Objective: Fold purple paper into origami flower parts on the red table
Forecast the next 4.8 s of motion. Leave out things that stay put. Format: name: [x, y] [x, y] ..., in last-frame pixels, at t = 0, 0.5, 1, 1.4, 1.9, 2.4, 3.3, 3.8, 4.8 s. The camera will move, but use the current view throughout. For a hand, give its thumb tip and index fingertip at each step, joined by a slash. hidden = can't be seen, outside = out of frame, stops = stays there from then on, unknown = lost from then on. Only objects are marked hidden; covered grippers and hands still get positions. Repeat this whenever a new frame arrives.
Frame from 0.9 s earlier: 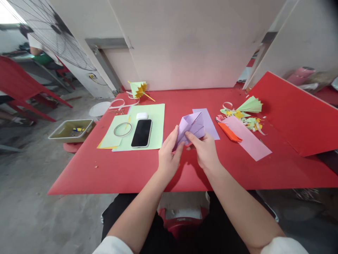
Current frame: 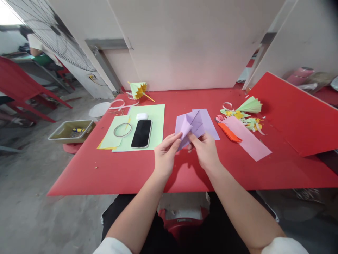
folded purple origami paper: [190, 128] [187, 129] [185, 132] [183, 134] [176, 137] [176, 137] [175, 139] [176, 140] [177, 153]
left hand: [179, 141]/[181, 134] [185, 142]/[169, 124] [188, 145]/[168, 123] [186, 143]/[167, 123] [172, 136]/[155, 121] [179, 142]/[179, 137] [178, 145]/[177, 133] [173, 141]/[168, 131] [173, 150]/[171, 142]
right hand: [187, 134]/[187, 136] [185, 134]/[186, 136] [187, 133]/[186, 136] [185, 135]/[186, 140] [180, 146]/[179, 145] [185, 138]/[188, 149] [184, 141]/[186, 147] [186, 145]/[184, 142] [200, 146]/[191, 135]

